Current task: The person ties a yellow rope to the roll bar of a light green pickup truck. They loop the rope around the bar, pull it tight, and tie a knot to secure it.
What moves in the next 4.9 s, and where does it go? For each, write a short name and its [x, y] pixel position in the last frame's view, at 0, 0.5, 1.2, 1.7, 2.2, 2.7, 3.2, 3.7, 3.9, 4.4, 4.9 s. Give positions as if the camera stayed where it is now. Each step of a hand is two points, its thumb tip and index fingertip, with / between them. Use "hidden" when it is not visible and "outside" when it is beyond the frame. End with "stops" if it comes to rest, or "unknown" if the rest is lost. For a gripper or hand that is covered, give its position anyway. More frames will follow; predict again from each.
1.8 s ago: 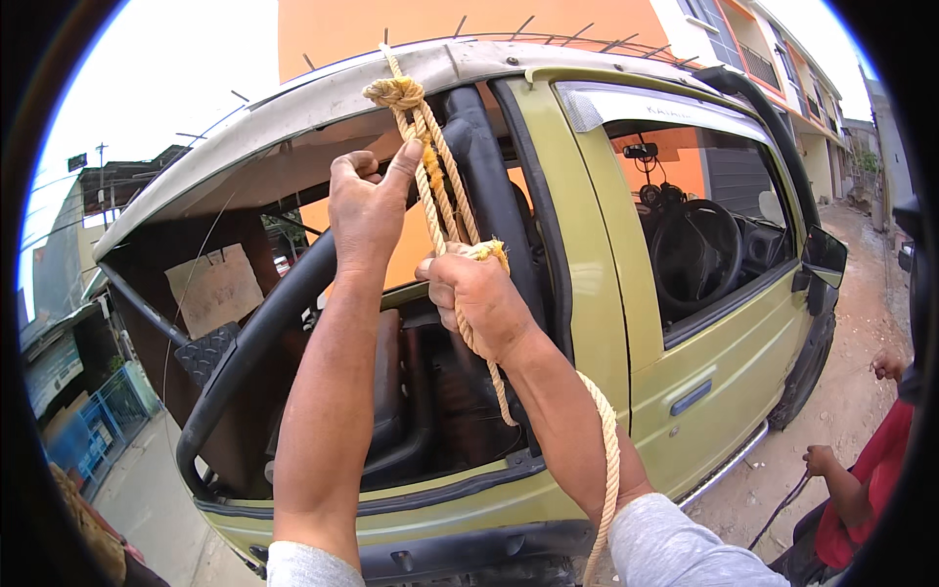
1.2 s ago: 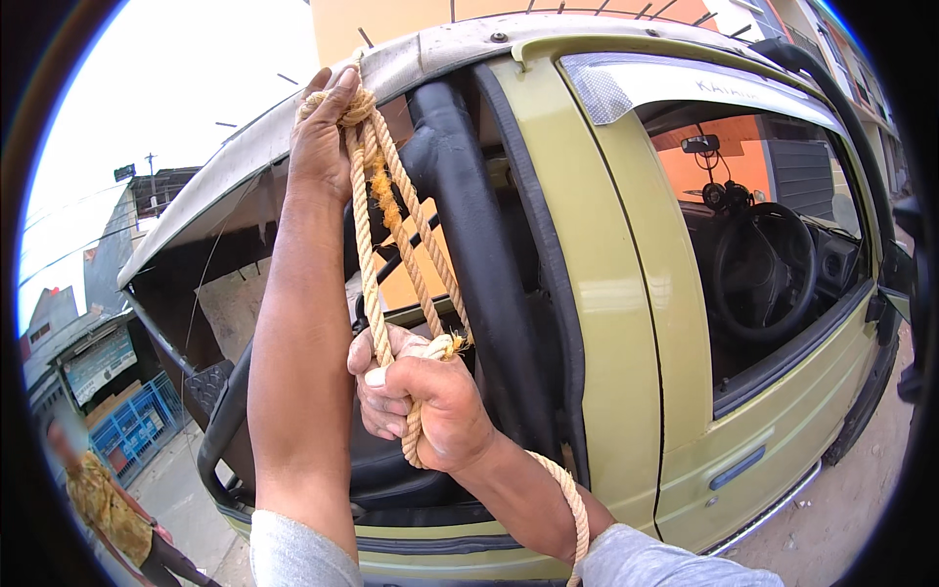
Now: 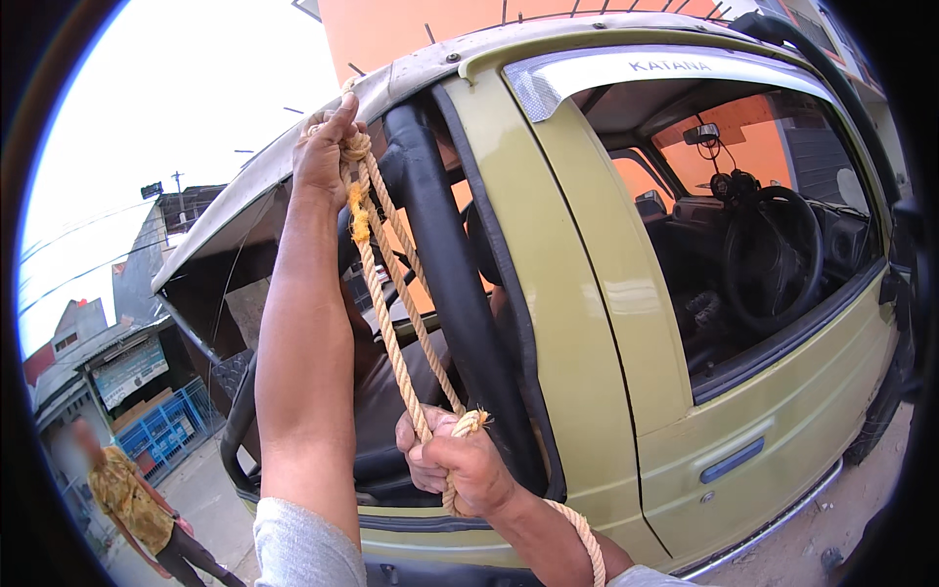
yellow twisted rope: [387, 332] [410, 360] [444, 414] [421, 371] [427, 378] [469, 370] [442, 361] [438, 342] [417, 316] [439, 279] [430, 297]
left hand: [346, 98]/[344, 113] [331, 104]/[338, 122] [350, 105]/[351, 122] [330, 144]/[330, 149] [368, 219]/[387, 237] [371, 218]/[392, 240] [378, 220]/[406, 247] [382, 216]/[395, 244] [387, 218]/[400, 246] [381, 218]/[411, 238] [380, 217]/[409, 238]
right hand: [405, 445]/[397, 436] [474, 521]/[457, 511] [517, 566]/[495, 557] [520, 555]/[504, 549] [495, 568]/[484, 555] outside/[610, 558] outside [542, 432]/[561, 379] [505, 309]/[505, 281] [414, 206]/[432, 194] [397, 249]/[410, 255]

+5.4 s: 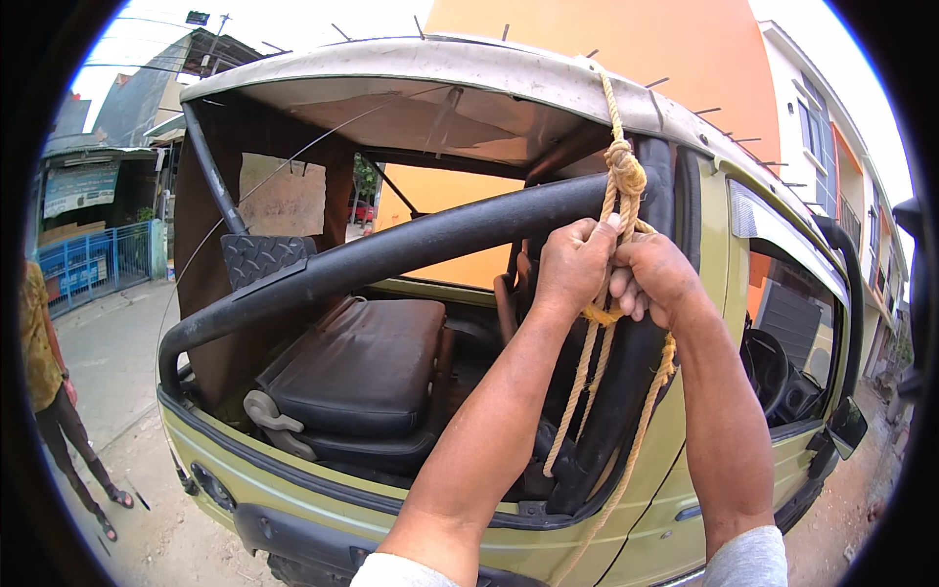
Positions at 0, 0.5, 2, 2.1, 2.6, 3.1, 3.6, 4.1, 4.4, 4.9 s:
yellow twisted rope: [605, 311] [599, 277] [584, 291] [582, 301] [629, 279] [610, 287] [638, 259] [635, 274] [634, 274] [622, 305]
left hand: [611, 217]/[614, 247] [607, 215]/[581, 245] [597, 215]/[577, 248] [597, 216]/[581, 246] [596, 217]/[591, 239] [596, 217]/[593, 245] [596, 223]/[606, 236] [589, 220]/[601, 230] [588, 220]/[598, 236] [623, 248]/[608, 244]
right hand: [613, 250]/[613, 264] [594, 269]/[610, 252] [587, 269]/[602, 264] [587, 265]/[602, 266] [685, 305]/[685, 286] [620, 266]/[634, 258] [723, 86]/[719, 85] [725, 353]/[731, 340] [582, 483]/[577, 470] [520, 558]/[516, 514]

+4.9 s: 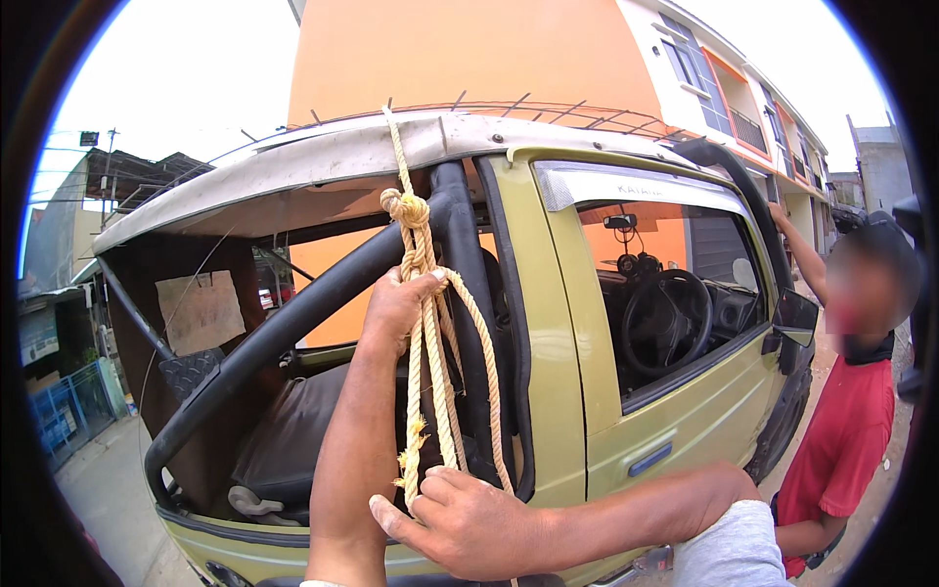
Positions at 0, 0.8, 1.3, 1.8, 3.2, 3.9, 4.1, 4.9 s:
yellow twisted rope: [430, 323] [430, 342] [435, 318] [436, 317] [427, 288] [432, 308] [437, 319] [438, 319]
left hand: [439, 271]/[432, 271] [430, 305]/[412, 271] [421, 312]/[425, 313] [429, 315]/[437, 312] [433, 333]/[438, 311] [427, 321]/[431, 312] [426, 321]/[434, 318] [425, 320]/[430, 326]
right hand: [414, 543]/[386, 505] [487, 514]/[493, 500] [448, 311]/[477, 291] [445, 326]/[442, 313] [429, 351]/[439, 304] [457, 342]/[448, 329] [455, 342]/[447, 329] [448, 334]/[455, 330]

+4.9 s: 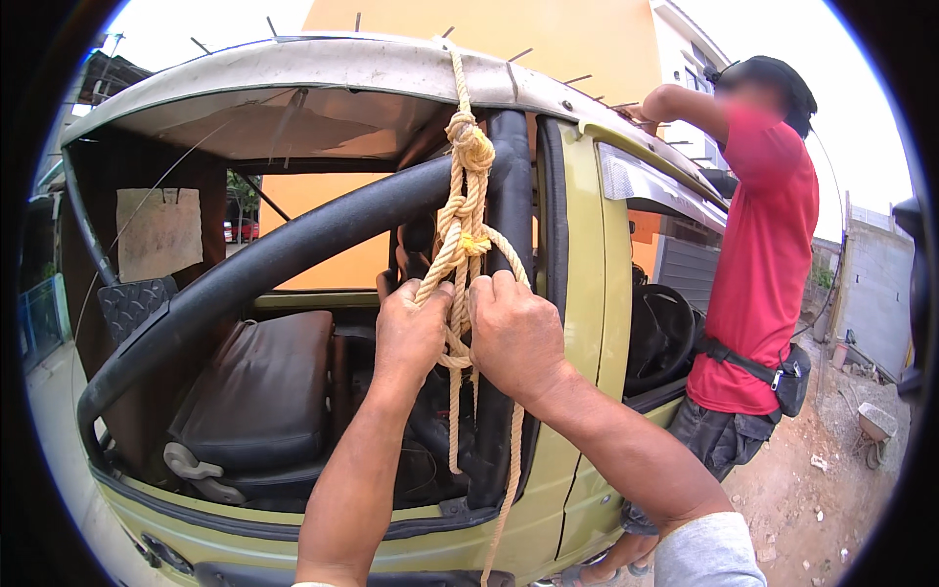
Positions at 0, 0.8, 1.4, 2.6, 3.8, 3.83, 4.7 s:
yellow twisted rope: [462, 286] [459, 291] [473, 285] [472, 272] [498, 262] [497, 254] [475, 286]
left hand: [444, 285]/[444, 293] [433, 287]/[425, 272] [461, 296]/[441, 248] [492, 268]/[467, 225] [484, 261]/[469, 236] [483, 259]/[468, 234] [480, 267]/[452, 269]
right hand: [475, 306]/[485, 304] [464, 333]/[473, 295] [507, 258]/[515, 262] [494, 288]/[444, 251] [546, 210]/[541, 202] [551, 212]/[543, 208] [466, 355]/[482, 322]

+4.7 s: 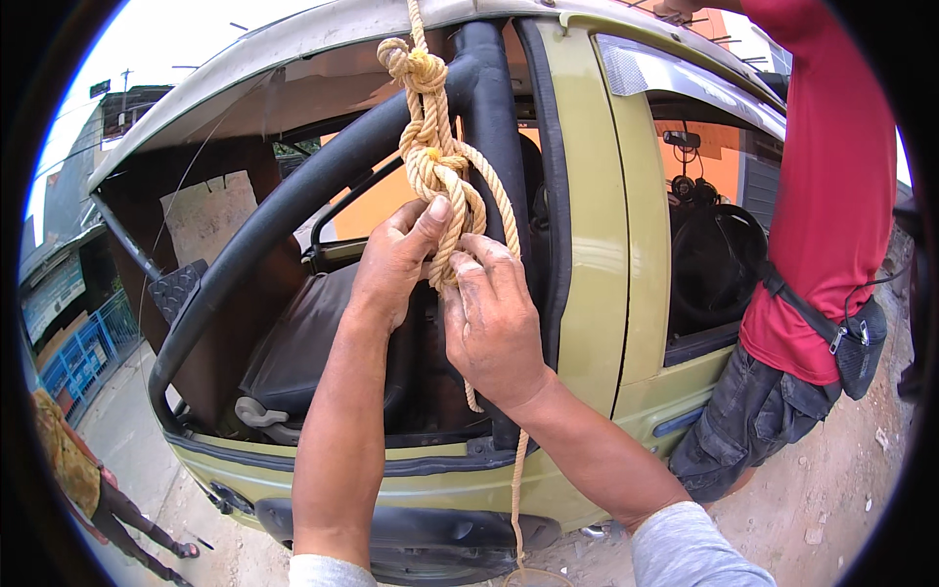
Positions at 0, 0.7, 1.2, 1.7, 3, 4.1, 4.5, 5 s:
yellow twisted rope: [455, 213] [460, 398] [464, 491] [398, 519] outside [274, 407] [392, 256] [420, 376]
right hand: [450, 288]/[459, 251] [531, 486]/[549, 467] outside outside outside [282, 335]/[255, 327] [339, 170]/[337, 149] [414, 383]/[404, 353]

